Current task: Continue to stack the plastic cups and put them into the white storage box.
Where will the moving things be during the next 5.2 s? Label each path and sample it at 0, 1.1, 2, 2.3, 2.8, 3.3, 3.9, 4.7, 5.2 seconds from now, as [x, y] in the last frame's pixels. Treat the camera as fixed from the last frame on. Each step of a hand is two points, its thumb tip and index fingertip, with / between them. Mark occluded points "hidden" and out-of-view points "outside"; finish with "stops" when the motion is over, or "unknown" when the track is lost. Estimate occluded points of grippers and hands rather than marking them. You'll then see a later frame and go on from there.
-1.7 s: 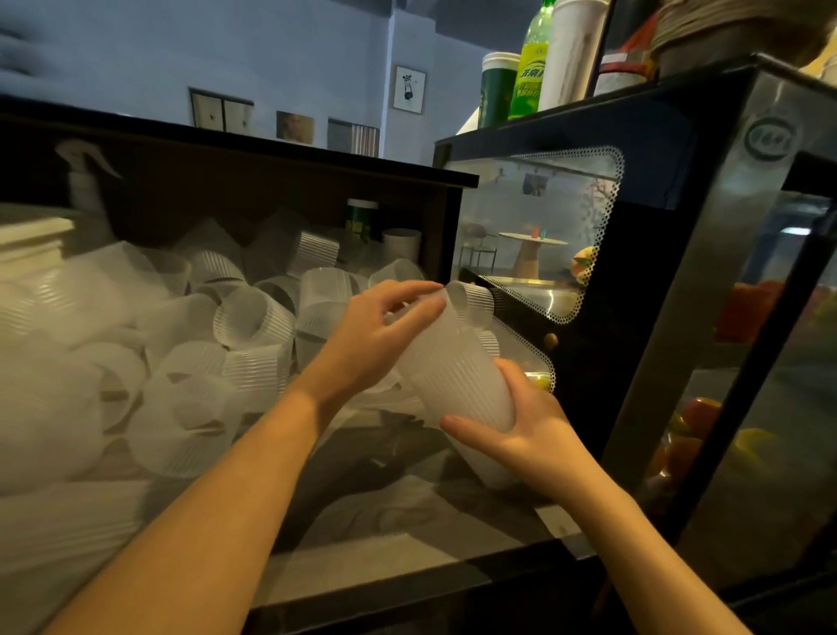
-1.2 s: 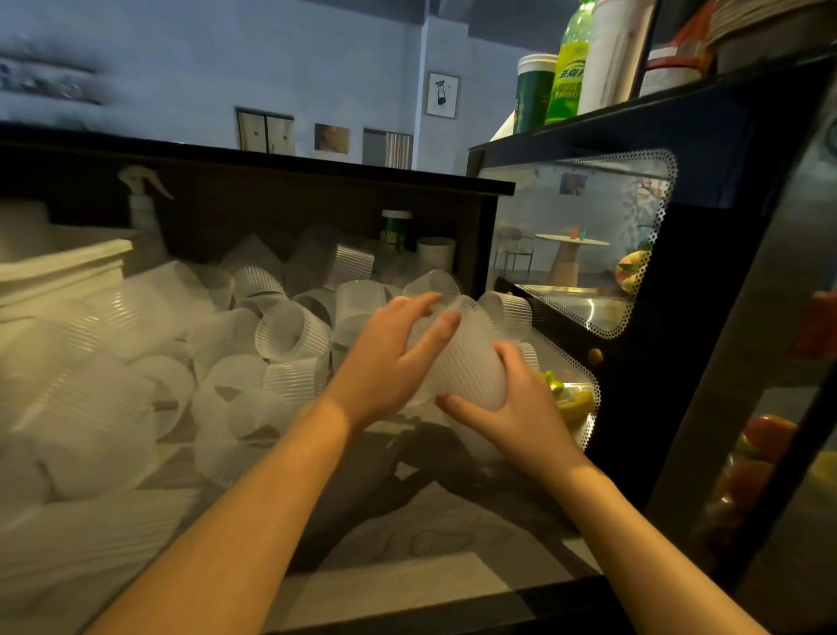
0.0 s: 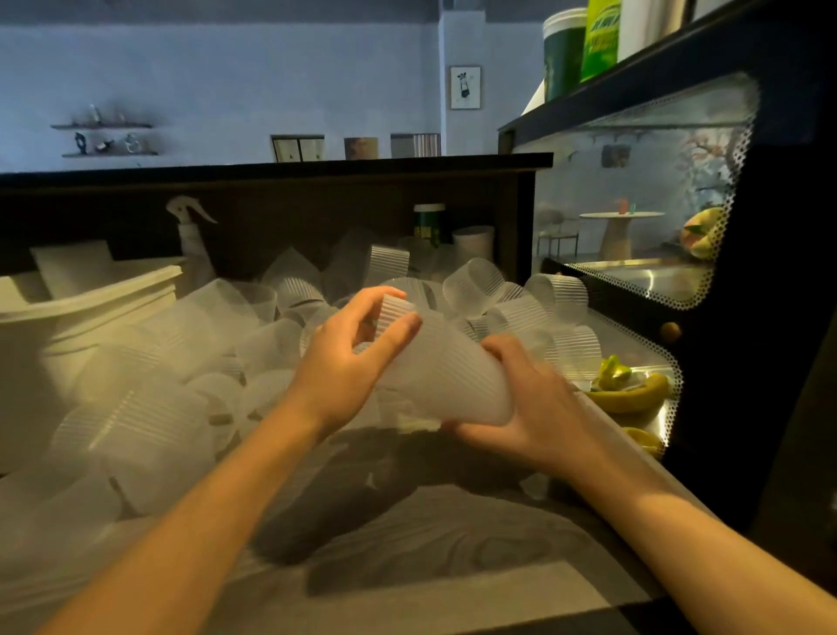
tall stack of translucent ribbed cups: [454, 373] [449, 354] [444, 373] [443, 366] [456, 355] [458, 354] [454, 359] [443, 365] [449, 353]
translucent ribbed plastic cup: hidden [346, 392] [369, 319] [392, 323] hidden hidden hidden hidden hidden
translucent ribbed plastic cup: [327, 333] [327, 333] [327, 333] [327, 333] [335, 338] [347, 329] [357, 307] [402, 339] hidden
translucent ribbed plastic cup: hidden hidden hidden [267, 424] [267, 424] [267, 424] [267, 424] [297, 412] [309, 408]
left hand: [413, 324]/[411, 303] [376, 411]/[357, 353] [368, 326]/[356, 301] [390, 342]/[361, 286] [363, 337]/[326, 283] [363, 345]/[338, 286] [346, 292]/[326, 273] [408, 326]/[402, 287] [335, 366]/[284, 369]
right hand: [445, 430]/[469, 345] [437, 403]/[466, 319] [434, 432]/[452, 336] [432, 426]/[455, 333] [443, 410]/[474, 327] [442, 404]/[474, 325] [441, 413]/[469, 330] [438, 426]/[454, 334] [443, 416]/[470, 330]

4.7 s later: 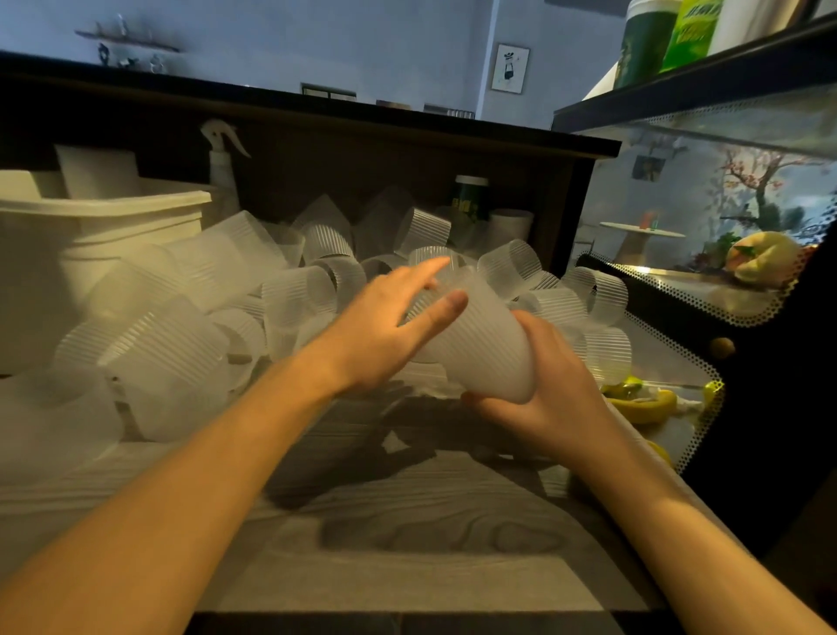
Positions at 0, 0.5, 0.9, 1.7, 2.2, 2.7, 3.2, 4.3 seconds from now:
tall stack of translucent ribbed cups: [480, 340] [488, 330] [487, 330] [488, 330] [577, 290] [618, 296] [607, 298] [473, 349]
translucent ribbed plastic cup: [338, 361] [342, 359] [363, 365] [454, 267] hidden hidden hidden hidden
translucent ribbed plastic cup: hidden hidden hidden hidden [484, 350] [484, 350] [488, 335] [428, 312]
left hand: [462, 292]/[451, 253] [363, 324]/[309, 318] [393, 361]/[348, 336] [455, 281]/[427, 248] [466, 327]/[451, 279] [505, 354]/[496, 295] [518, 365]/[493, 315] [435, 272]/[438, 246]
right hand: [465, 402]/[497, 311] [472, 392]/[512, 310] [469, 391]/[509, 309] [467, 392]/[507, 309] [537, 334]/[607, 284] [574, 326]/[648, 300] [567, 330]/[638, 301] [483, 412]/[504, 324]

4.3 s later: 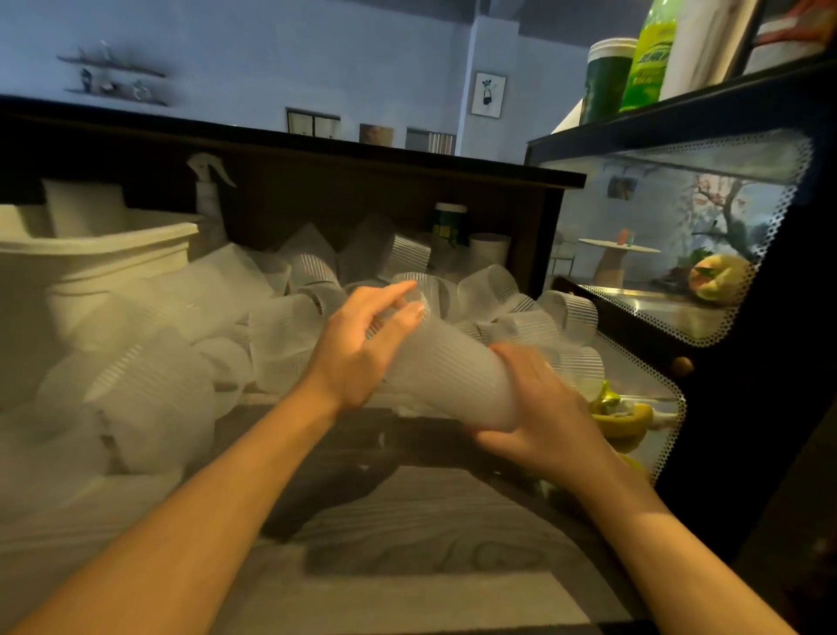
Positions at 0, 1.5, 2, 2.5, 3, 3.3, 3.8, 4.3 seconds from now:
tall stack of translucent ribbed cups: [452, 373] [575, 329] [532, 333] [441, 376] [483, 339] [451, 351] stops
translucent ribbed plastic cup: [487, 292] [495, 281] [427, 268] [402, 342] hidden hidden hidden hidden
translucent ribbed plastic cup: [233, 279] [233, 279] [233, 279] [233, 279] [233, 279] [239, 273] [257, 253] [339, 274]
left hand: [414, 303]/[417, 277] [505, 296]/[503, 238] [449, 282]/[419, 230] [423, 310]/[435, 285] [392, 283]/[385, 257] [297, 276]/[258, 205] [285, 279]/[234, 210] [359, 263]/[322, 243]
right hand: [463, 434]/[481, 349] [536, 353]/[599, 333] [504, 376]/[558, 335] [446, 434]/[465, 347] [467, 398]/[514, 334] [447, 412]/[484, 337] stops

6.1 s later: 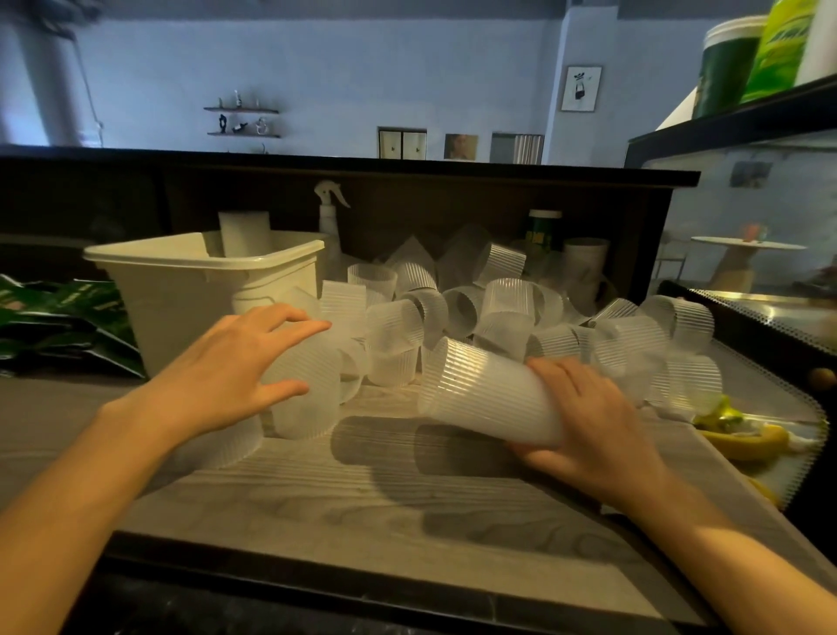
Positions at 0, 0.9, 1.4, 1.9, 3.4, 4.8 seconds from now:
tall stack of translucent ribbed cups: [494, 393] [489, 407] [477, 405] [478, 407] [415, 317] [257, 232]
translucent ribbed plastic cup: [290, 360] [435, 396] hidden hidden hidden hidden
translucent ribbed plastic cup: [216, 439] [216, 439] [223, 422] [230, 405] hidden hidden
left hand: [313, 389]/[332, 316] [442, 393]/[440, 331] [289, 394]/[224, 326] [269, 426]/[198, 369] [332, 198]/[357, 179] [269, 227]/[253, 224]
right hand: [512, 448]/[524, 367] [506, 456]/[515, 375] [502, 457]/[510, 373] [502, 459]/[510, 374] [425, 376]/[450, 283] [249, 252]/[279, 218]

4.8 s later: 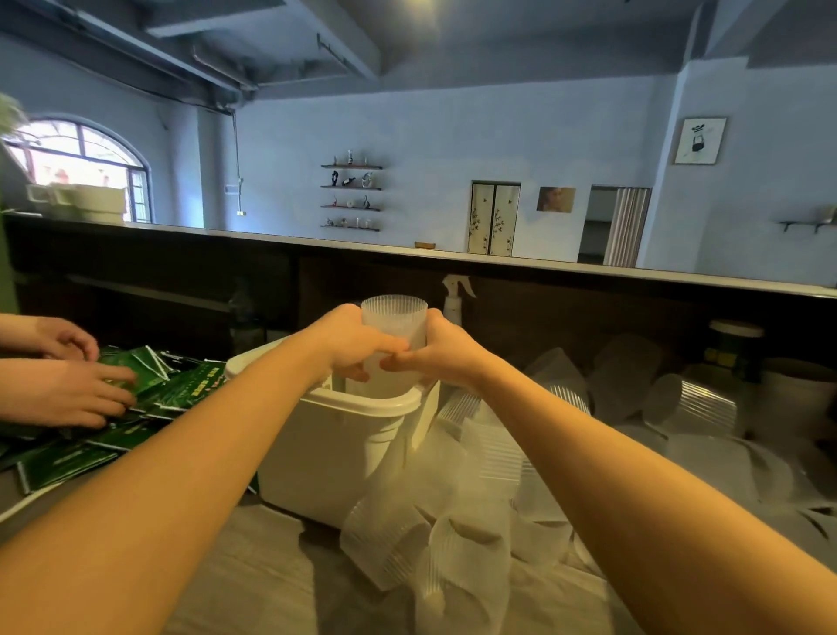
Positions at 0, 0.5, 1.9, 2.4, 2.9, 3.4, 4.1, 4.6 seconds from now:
tall stack of translucent ribbed cups: [391, 343] [410, 346] [422, 349] stops
translucent ribbed plastic cup: hidden hidden hidden [392, 465] [406, 482] [523, 475] [562, 537] hidden
short stack of translucent ribbed cups: hidden hidden hidden [477, 460] [511, 464] [578, 486] [581, 539] [579, 544]
left hand: [408, 344]/[388, 334] [400, 356]/[404, 338] [428, 351]/[438, 376] [431, 480]/[405, 450] [435, 480]/[432, 478] [508, 463]/[498, 434] [543, 510]/[535, 459] outside/[469, 530]
right hand: [383, 369]/[412, 323] [405, 357]/[426, 329] [468, 428]/[467, 368] [469, 492]/[472, 403] [488, 498]/[505, 407] [528, 530]/[572, 440] [561, 546]/[595, 478] [553, 569]/[603, 475]

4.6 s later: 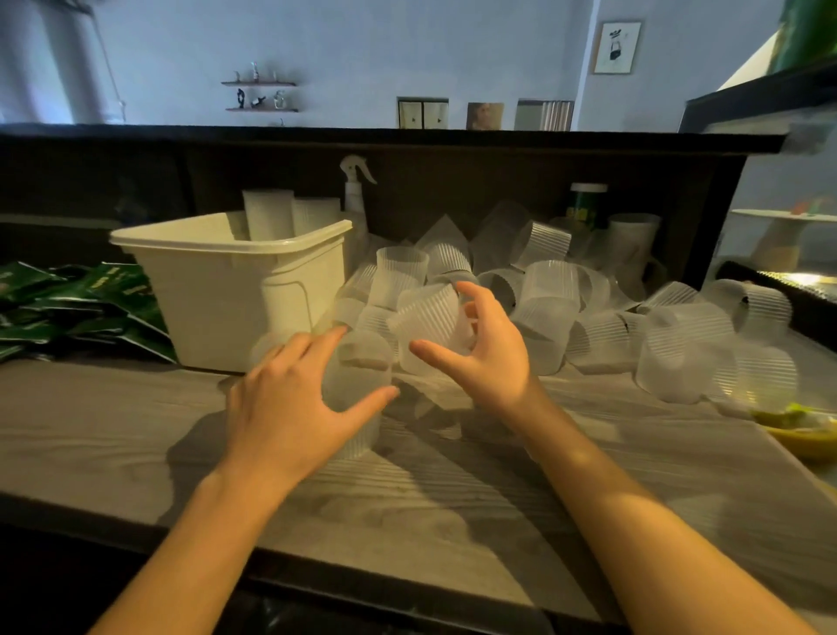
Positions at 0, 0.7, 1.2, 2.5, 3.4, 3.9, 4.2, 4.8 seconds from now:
short stack of translucent ribbed cups: [433, 327] [424, 352] [418, 349] [414, 344] [427, 326] [509, 305] [541, 330] [534, 340]
translucent ribbed plastic cup: [347, 406] [384, 303] [403, 336] hidden hidden hidden hidden hidden
translucent ribbed plastic cup: [272, 354] [272, 354] [272, 354] [338, 303] [400, 319] hidden hidden hidden
translucent ribbed plastic cup: hidden hidden hidden hidden [302, 366] [302, 366] [321, 345] [354, 339]
left hand: [395, 382]/[347, 327] [376, 274]/[358, 239] [420, 340]/[413, 288] [359, 311]/[309, 278] [390, 323]/[390, 285] [404, 347]/[375, 316] [367, 344]/[333, 300] [368, 338]/[325, 308]
right hand: [410, 341]/[454, 280] [411, 388]/[437, 313] [383, 386]/[412, 306] [385, 382]/[419, 303] [393, 356]/[433, 291] [475, 328]/[527, 275] [506, 353]/[562, 294] [503, 368]/[555, 304]

